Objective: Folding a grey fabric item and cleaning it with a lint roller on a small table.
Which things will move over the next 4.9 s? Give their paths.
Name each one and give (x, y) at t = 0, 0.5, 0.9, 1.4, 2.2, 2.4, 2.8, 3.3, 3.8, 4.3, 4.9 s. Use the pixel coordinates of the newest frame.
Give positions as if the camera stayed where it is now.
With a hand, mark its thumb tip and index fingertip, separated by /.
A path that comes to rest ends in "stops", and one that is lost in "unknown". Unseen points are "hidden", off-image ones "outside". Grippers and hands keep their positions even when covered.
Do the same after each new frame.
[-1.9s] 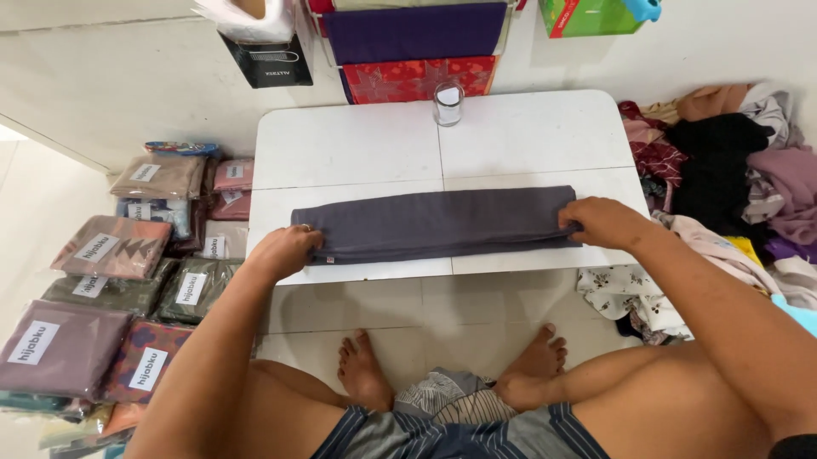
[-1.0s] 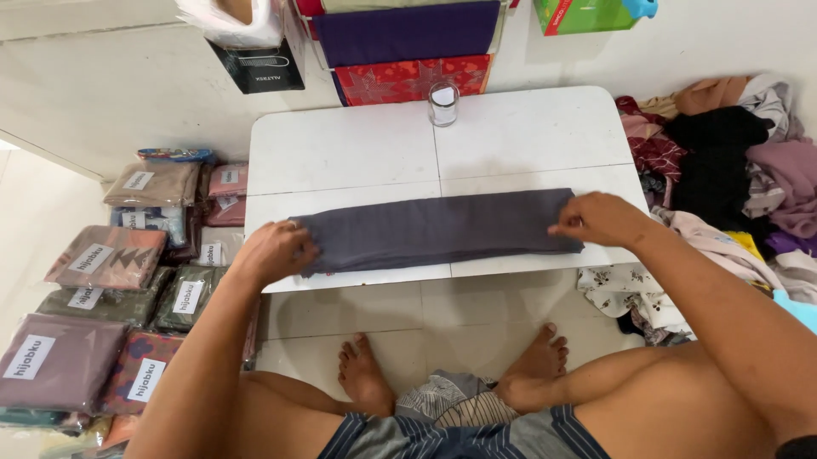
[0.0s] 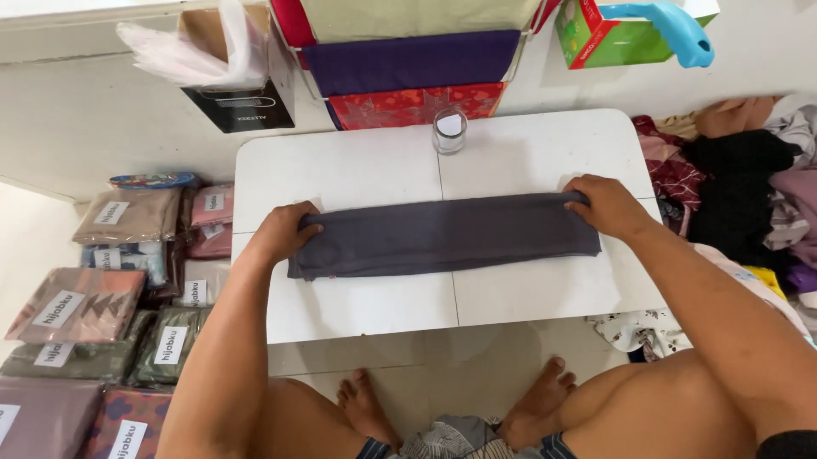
dark grey folded fabric: (443, 236) (440, 224) (434, 230) (445, 257) (431, 235) (436, 233) (427, 232) (435, 232) (434, 232) (434, 236) (424, 245)
blue-handled lint roller: (657, 17) (657, 17) (657, 17) (657, 17) (494, 206) (569, 192) (557, 182) (560, 188) (478, 204) (379, 217) (310, 237)
left hand: (316, 230)/(317, 217) (361, 255)/(361, 214) (359, 269)/(359, 222) (365, 257)/(364, 218) (349, 261)/(344, 251) (349, 262)/(344, 251) (338, 257)/(337, 254) (319, 259)/(318, 253) (304, 268)/(310, 250) (311, 261)/(306, 246) (271, 249)/(275, 238)
right hand: (569, 204)/(567, 190) (525, 239)/(522, 194) (521, 251)/(519, 197) (633, 29)/outside (532, 207)/(512, 191) (604, 186)/(578, 175) (594, 171)/(567, 165) (594, 179)/(570, 172) (506, 198)/(485, 188) (407, 213)/(387, 202) (325, 233)/(309, 224)

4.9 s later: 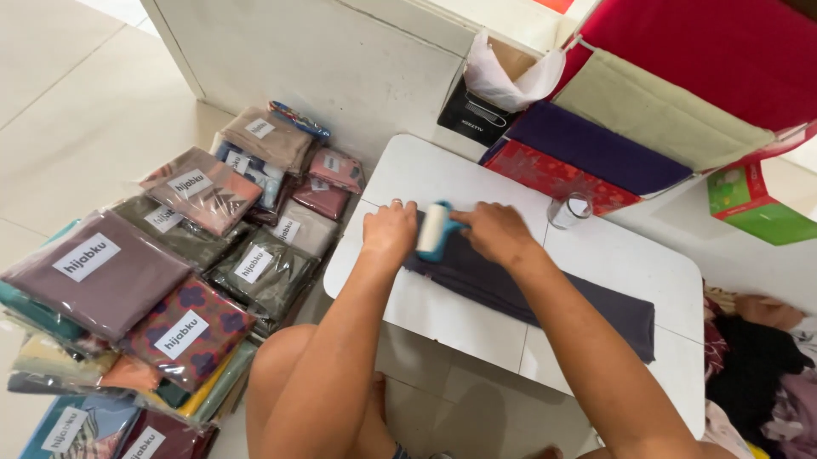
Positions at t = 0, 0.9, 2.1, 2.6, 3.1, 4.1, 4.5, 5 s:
dark grey folded fabric: (536, 288) (521, 300) (525, 286) (517, 283) stops
blue-handled lint roller: (442, 229) (449, 260) (569, 315) (634, 343) (662, 355) (657, 346) (648, 324) (638, 348)
left hand: (405, 220)/(407, 212) (402, 218)/(405, 209) (417, 264)/(425, 241) (411, 262)/(420, 240) (409, 262)/(417, 241) (422, 258)/(429, 245) (421, 270)/(432, 254) (422, 269)/(433, 254)
right hand: (465, 233)/(451, 219) (477, 266)/(460, 248) (604, 333)/(587, 310) (665, 357)/(647, 337) (695, 368)/(676, 348) (683, 365)/(682, 349) (678, 339)/(676, 333) (677, 354)/(671, 352)

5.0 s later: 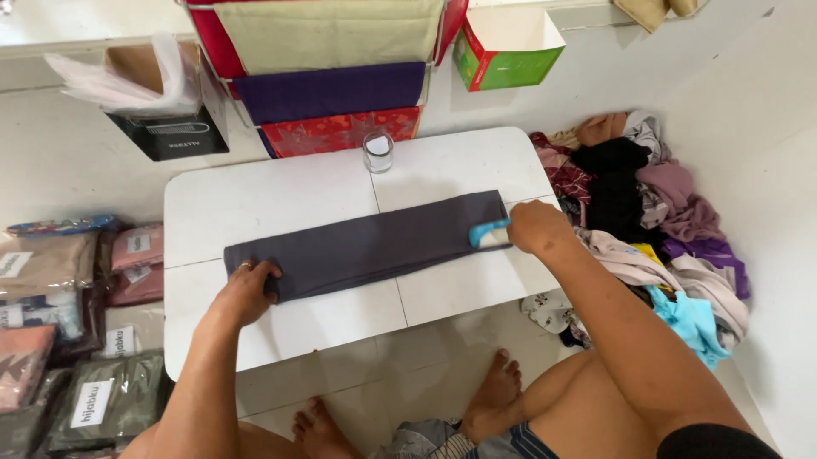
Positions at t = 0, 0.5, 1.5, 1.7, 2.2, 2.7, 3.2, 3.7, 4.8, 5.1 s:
dark grey folded fabric: (370, 247) (377, 246) (350, 259) (352, 266) (370, 245) (374, 246) (373, 241) (373, 238) (393, 246) (394, 249)
blue-handled lint roller: (492, 233) (476, 218) (230, 274) (252, 270) (407, 237) (520, 220) (579, 7) (536, 25) (525, 56) (525, 56)
left hand: (271, 297)/(274, 275) (264, 298)/(275, 294) (192, 283)/(196, 265) (211, 281)/(215, 268) (264, 274)/(267, 267) (272, 290)/(264, 274) (289, 274)/(285, 249) (286, 277)/(284, 247) (271, 261)/(282, 232) (268, 259)/(269, 244)
right hand: (517, 220)/(517, 219) (499, 223)/(489, 211) (246, 272)/(220, 262) (278, 273)/(249, 259) (439, 241)/(415, 225) (550, 224)/(532, 206) (589, 88)/(614, 24) (538, 60)/(570, 6) (482, 213)/(468, 197) (495, 209)/(488, 200)

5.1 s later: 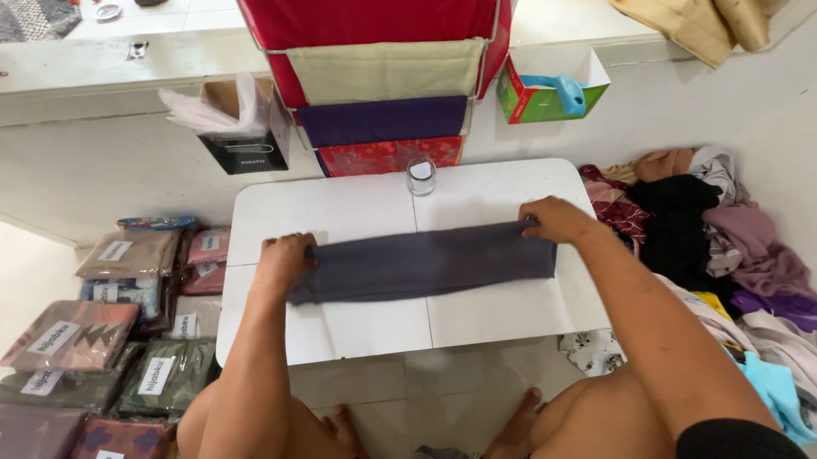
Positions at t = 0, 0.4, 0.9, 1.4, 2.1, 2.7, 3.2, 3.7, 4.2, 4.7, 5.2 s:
dark grey folded fabric: (424, 263) (425, 234) (416, 267) (419, 266) (423, 270) (416, 270) (412, 269) (415, 266) (421, 268) (403, 271) (384, 280)
blue-handled lint roller: (557, 87) (557, 87) (557, 87) (557, 87) (557, 87) (440, 184) (491, 236) (542, 230) (456, 243) (334, 256) (291, 263)
left hand: (311, 262)/(312, 249) (302, 271)/(311, 264) (318, 284)/(314, 287) (321, 294)/(322, 274) (323, 272)/(324, 259) (326, 294)/(327, 271) (321, 297)/(323, 271) (320, 297)/(319, 268) (318, 295)/(309, 269) (295, 286)/(286, 267) (270, 275)/(277, 264)
right hand: (526, 231)/(521, 222) (540, 246)/(536, 239) (516, 259)/(512, 246) (517, 267)/(506, 246) (530, 99)/(566, 70) (478, 192)/(470, 167) (521, 234)/(506, 222) (570, 229)/(549, 211) (487, 235)/(465, 224) (355, 250)/(338, 239) (316, 259)/(298, 247)

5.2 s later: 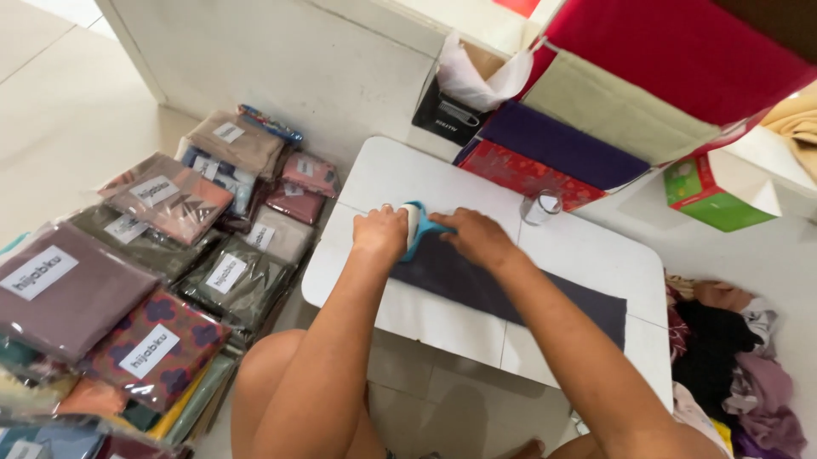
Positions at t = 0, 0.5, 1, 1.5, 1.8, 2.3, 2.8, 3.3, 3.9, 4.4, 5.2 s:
dark grey folded fabric: (495, 288) (501, 283) (513, 292) (502, 290) (492, 285) (493, 289) (495, 285) (500, 286) stops
blue-handled lint roller: (416, 228) (475, 261) (408, 258) (503, 292) (602, 332) (615, 347) (606, 335) (621, 315) (495, 264) (417, 237) (405, 257)
left hand: (393, 229)/(396, 221) (395, 223)/(399, 216) (395, 233)/(397, 221) (398, 261)/(402, 246) (389, 267)/(393, 242) (396, 265)/(396, 244) (396, 271)/(401, 248) (403, 269)/(406, 245) (419, 248)/(421, 223) (413, 236)/(411, 216) (390, 249)/(392, 228)
right hand: (447, 238)/(432, 218) (507, 269)/(491, 248) (433, 270)/(418, 248) (541, 313)/(528, 289) (641, 349)/(623, 328) (653, 359)/(649, 345) (644, 338)/(644, 337) (658, 334)/(648, 316) (530, 274)/(513, 255) (446, 250)/(432, 229) (440, 281)/(428, 255)

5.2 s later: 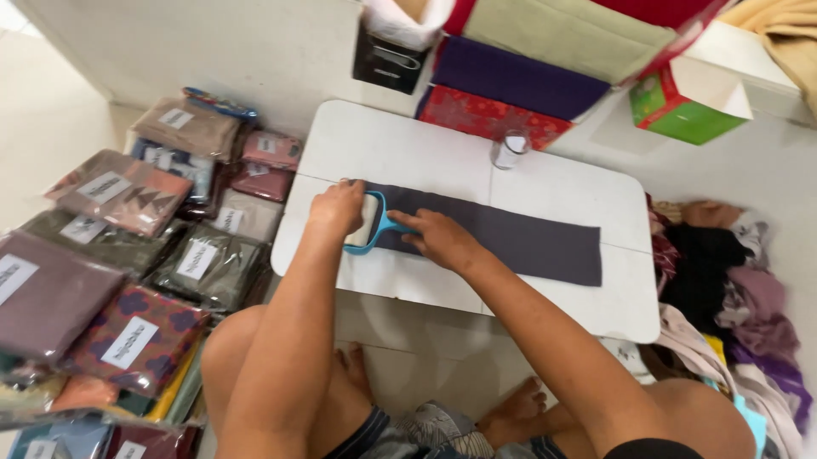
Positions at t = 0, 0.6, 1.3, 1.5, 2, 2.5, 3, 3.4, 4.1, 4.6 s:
dark grey folded fabric: (479, 236) (469, 233) (465, 238) (462, 236) (475, 242) (483, 236) (517, 242) (544, 248) (468, 242) (478, 241)
blue-handled lint roller: (373, 221) (580, 259) (750, 98) (695, 101) (711, 117) stops
left hand: (357, 215)/(357, 193) (354, 250)/(360, 205) (378, 224)/(392, 209) (383, 220)/(390, 208) (366, 250)/(378, 219) (381, 256)/(377, 231) (545, 228)/(528, 201) (562, 238)/(549, 217) (426, 217)/(410, 213) (467, 248)/(463, 214)
right hand: (407, 239)/(392, 215) (624, 268)/(602, 250) (782, 147)/outside (736, 129)/(772, 108) (626, 223)/(628, 237) (583, 245)/(590, 253) (624, 243)/(624, 247) (636, 213)/(644, 214) (516, 199)/(517, 193) (484, 251)/(501, 212)

